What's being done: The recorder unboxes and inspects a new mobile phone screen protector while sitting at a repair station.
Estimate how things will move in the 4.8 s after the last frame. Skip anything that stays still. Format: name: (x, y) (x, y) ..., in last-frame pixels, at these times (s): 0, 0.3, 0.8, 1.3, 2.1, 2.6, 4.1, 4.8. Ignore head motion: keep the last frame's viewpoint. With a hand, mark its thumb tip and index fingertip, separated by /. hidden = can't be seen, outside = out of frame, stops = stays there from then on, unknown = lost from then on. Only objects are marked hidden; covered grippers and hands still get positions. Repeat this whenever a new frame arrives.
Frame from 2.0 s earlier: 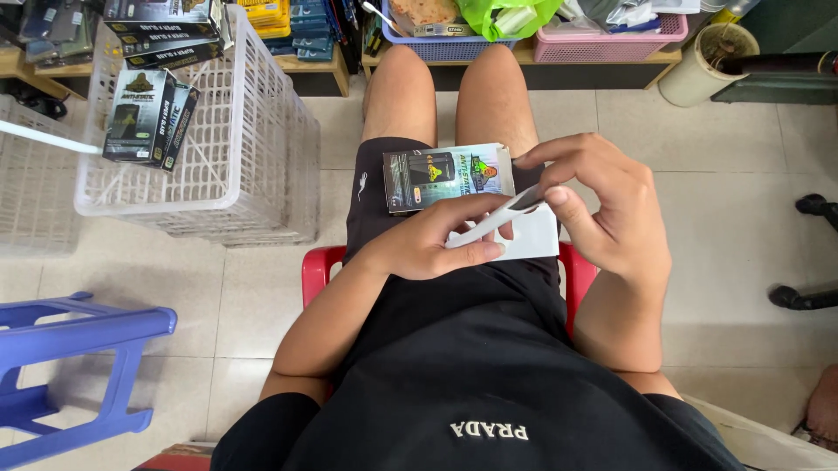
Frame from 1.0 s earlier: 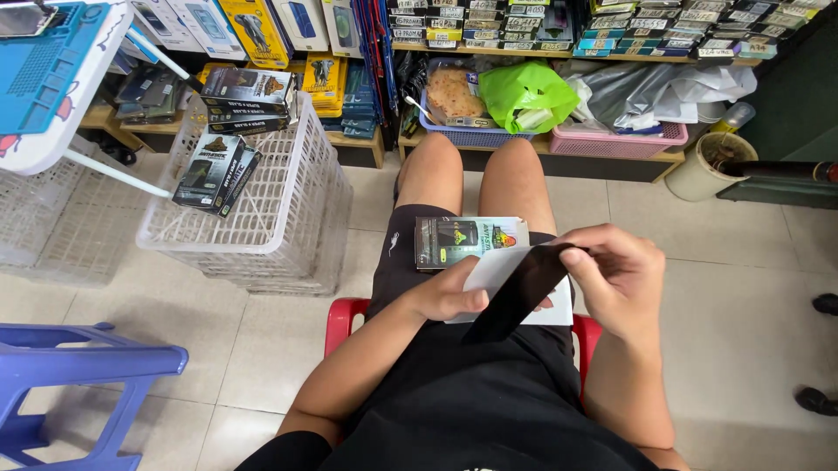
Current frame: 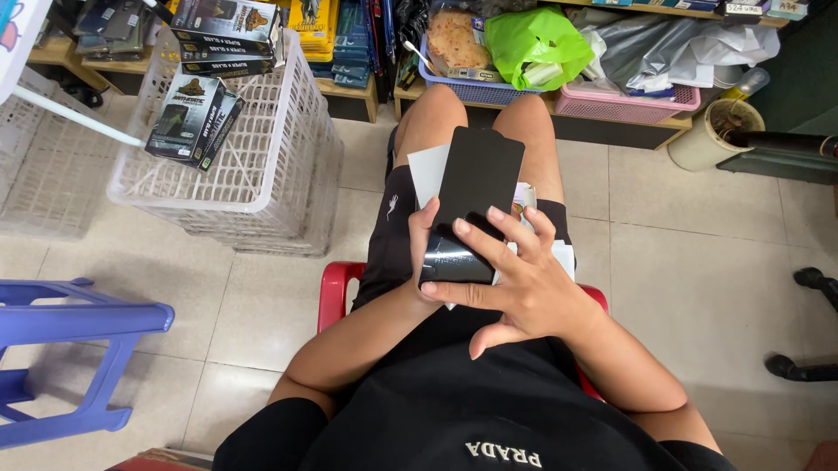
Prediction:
printed screen protector box: (524, 199) (524, 199) (524, 199) (524, 199) (524, 199) hidden (496, 189) (494, 202)
glossy black screen protector: (471, 209) (474, 209) (515, 251) (555, 260) (618, 206) (534, 206) hidden hidden
translucent white sleeve: (429, 177) (433, 176) (498, 208) (511, 248) (506, 228) (494, 225) (619, 208) (570, 215)
left hand: (426, 196)/(493, 197) (433, 194)/(489, 189) (490, 230)/(539, 250) (514, 256)/(525, 241) (503, 227)/(505, 202) (497, 212)/(498, 195) (500, 231)/(505, 141) (512, 246)/(549, 169)
right hand: (465, 361)/(432, 291) (489, 327)/(443, 250) (567, 183)/(534, 135) (588, 251)/(593, 235) (665, 192)/(714, 177) (556, 228)/(551, 201) (684, 242)/(720, 241) (599, 231)/(626, 218)

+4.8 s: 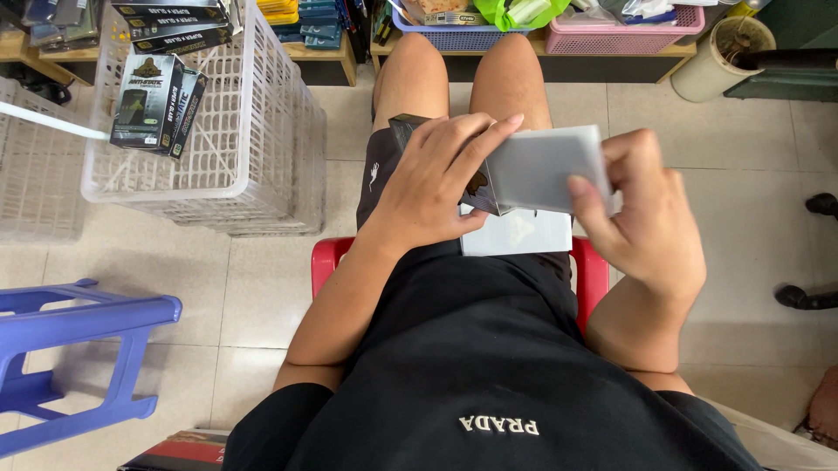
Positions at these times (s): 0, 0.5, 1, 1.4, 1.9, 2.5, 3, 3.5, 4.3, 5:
printed screen protector box: (452, 164) (487, 149) (453, 156) (438, 169) stops
black screen protector with gold print: hidden hidden hidden hidden hidden hidden hidden hidden (671, 145) (473, 166)
translucent white sleeve: (516, 232) (512, 218) (536, 205) (522, 200) (494, 219) (502, 222) (496, 229) (494, 233) (472, 176) (428, 140)
left hand: (486, 207)/(511, 119) (495, 197)/(510, 101) (504, 185)/(507, 127) (529, 254)/(550, 209) (505, 254)/(527, 198) (502, 260)/(523, 206) (499, 261)/(521, 207) (499, 268)/(523, 212) (480, 218)/(501, 195) (426, 182)/(500, 174)
right hand: (575, 182)/(604, 164) (526, 225)/(545, 177) (564, 188)/(568, 171) (537, 188)/(567, 160) (563, 212)/(554, 185) (549, 194)/(551, 182) (549, 210)/(542, 202) (529, 225)/(546, 205) (727, 139)/(749, 134) (526, 226)/(534, 151)

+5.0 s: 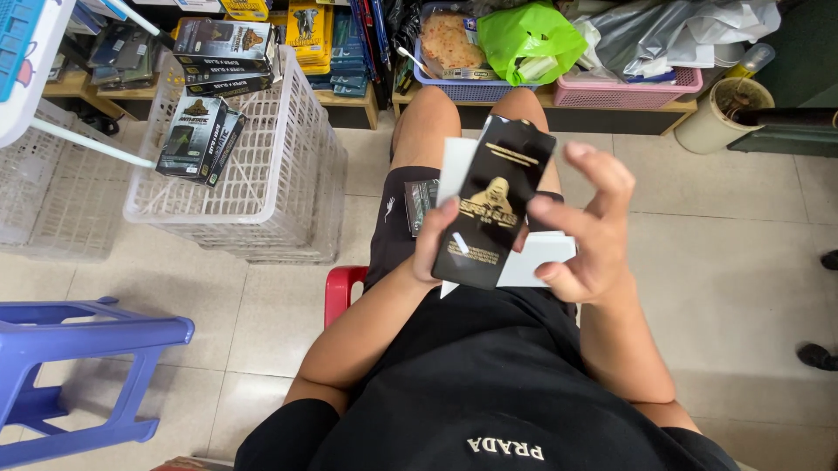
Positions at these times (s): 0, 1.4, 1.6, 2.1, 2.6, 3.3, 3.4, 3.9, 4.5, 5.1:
printed screen protector box: (422, 207) (422, 207) (422, 207) (422, 207) (422, 207) (422, 207) (422, 207) (422, 207) (494, 188) (476, 177)
black screen protector with gold print: (494, 203) (509, 226) (524, 237) (568, 239) (678, 229) (573, 193) (560, 189) hidden hidden hidden
translucent white sleeve: (457, 177) (475, 191) (496, 199) (516, 225) (512, 220) (509, 221) (504, 216) (533, 214) (599, 172) (578, 211)
left hand: (451, 214)/(518, 211) (470, 201)/(535, 234) (490, 217)/(545, 255) (508, 234)/(512, 225) (490, 220)/(493, 205) (499, 221)/(501, 208) (496, 216)/(498, 202) (512, 213)/(513, 189) (493, 228)/(511, 166) (478, 219)/(466, 142)
right hand: (543, 255)/(551, 190) (562, 228)/(501, 178) (599, 197)/(544, 129) (591, 228)/(596, 214) (786, 248)/(791, 226) (605, 188)/(643, 172) (585, 193)/(608, 179) (549, 217)/(561, 187) (637, 176)/(653, 175) (625, 237)/(669, 230)

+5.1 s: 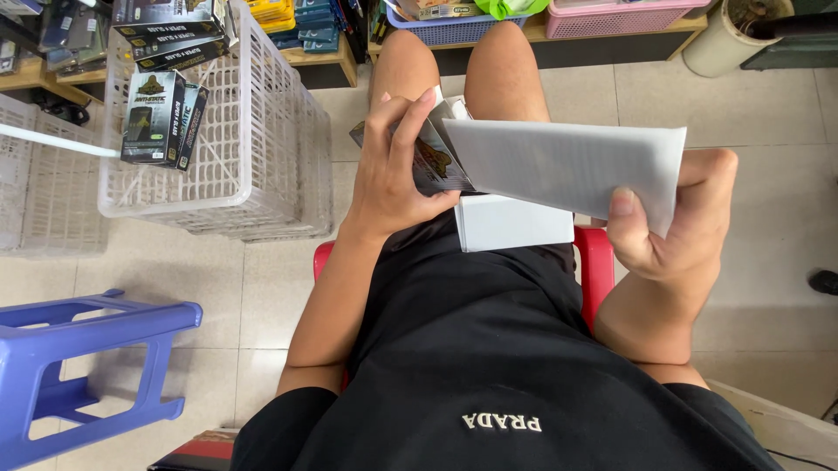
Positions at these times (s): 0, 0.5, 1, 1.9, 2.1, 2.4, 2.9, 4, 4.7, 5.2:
printed screen protector box: (426, 150) (433, 164) (454, 163) (450, 156) (444, 166) stops
matte black screen protector: hidden hidden hidden hidden hidden hidden (520, 221) (535, 223) (542, 219) (556, 190)
translucent white sleeve: (517, 224) (517, 224) (517, 224) (522, 201) (510, 202) (456, 230) (469, 246) (471, 250) (475, 246) (478, 242)
left hand: (458, 184)/(430, 101) (464, 192)/(469, 117) (477, 206)/(454, 102) (507, 174)/(504, 119) (510, 179)/(536, 157) (464, 245)/(527, 206) (470, 262)/(526, 213) (476, 274)/(525, 225) (487, 264)/(524, 233) (487, 261)/(537, 224)
right hand: (618, 193)/(667, 182) (602, 162)/(644, 160) (549, 145)/(560, 109) (578, 184)/(579, 163) (579, 172)/(595, 146) (519, 216)/(536, 182) (525, 211)/(535, 197) (552, 188)/(573, 169) (535, 235)/(541, 209) (541, 210)/(549, 197)

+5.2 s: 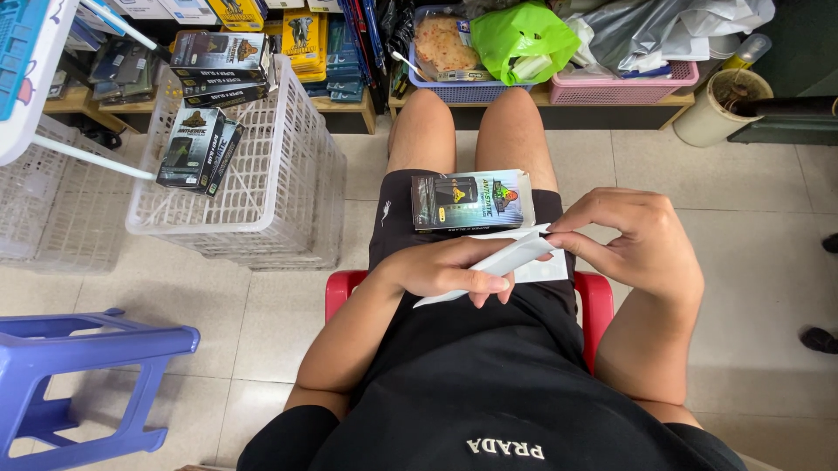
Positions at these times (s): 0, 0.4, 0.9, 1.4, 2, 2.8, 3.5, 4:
matte black screen protector: (564, 225) (574, 204) (526, 238) (459, 178) (474, 194) (552, 221) (612, 192) (528, 189)
translucent white sleeve: (498, 263) (489, 254) (490, 238) (416, 158) (429, 173) (496, 223) (485, 219) (470, 210)
left hand: (502, 284)/(546, 255) (490, 267)/(519, 252) (493, 254)/(539, 248) (416, 169)/(500, 156) (428, 191)/(488, 190) (490, 223)/(491, 210) (482, 213)/(481, 194) (468, 201)/(470, 188)
right hand: (551, 241)/(558, 229) (622, 180)/(633, 183) (587, 173)/(596, 176) (456, 299)/(433, 249) (502, 257)/(449, 195) (595, 195)/(610, 186) (668, 191)/(712, 170) (572, 191)/(572, 167)

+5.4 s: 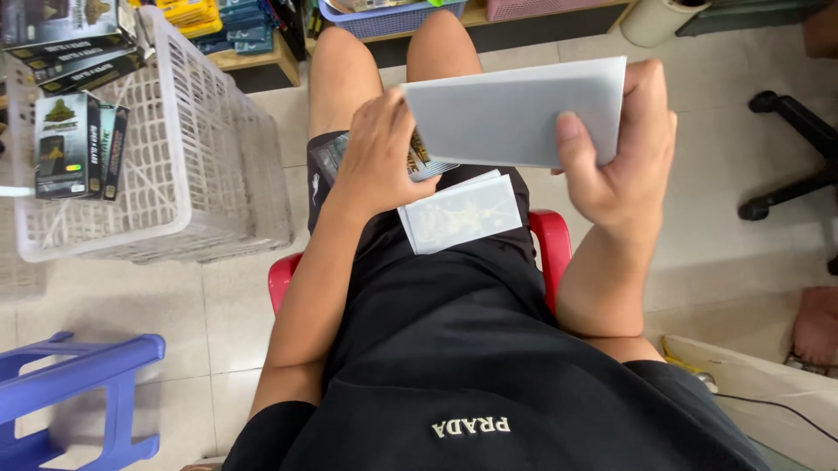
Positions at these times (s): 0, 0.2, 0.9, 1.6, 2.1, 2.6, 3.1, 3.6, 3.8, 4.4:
printed screen protector box: (399, 157) (402, 134) (363, 137) (360, 150) (380, 161) (382, 126) (410, 118) (406, 133) (402, 139) (389, 142)
translucent white sleeve: (513, 118) (521, 124) (521, 135) (493, 154) (436, 133) hidden hidden hidden hidden hidden
stack of sleeved screen protectors: (461, 213) (461, 213) (461, 213) (461, 213) (461, 213) (456, 205) (461, 207) (451, 196) (443, 184) (438, 204)
left hand: (436, 176)/(427, 97) (423, 167)/(388, 83) (405, 163)/(348, 85) (414, 177)/(406, 104) (426, 208)/(379, 96) (410, 162)/(381, 67) (440, 156)/(439, 63) (446, 127)/(449, 97) (436, 114)/(445, 100) (406, 141)/(420, 116)
right hand: (571, 104)/(602, 91) (568, 144)/(617, 132) (556, 167)/(609, 153) (523, 153)/(562, 142) (537, 120)/(529, 84) (471, 192)/(468, 143) (468, 193)/(471, 176) (453, 176)/(464, 169) (451, 163)/(454, 158) (441, 190)/(443, 176)

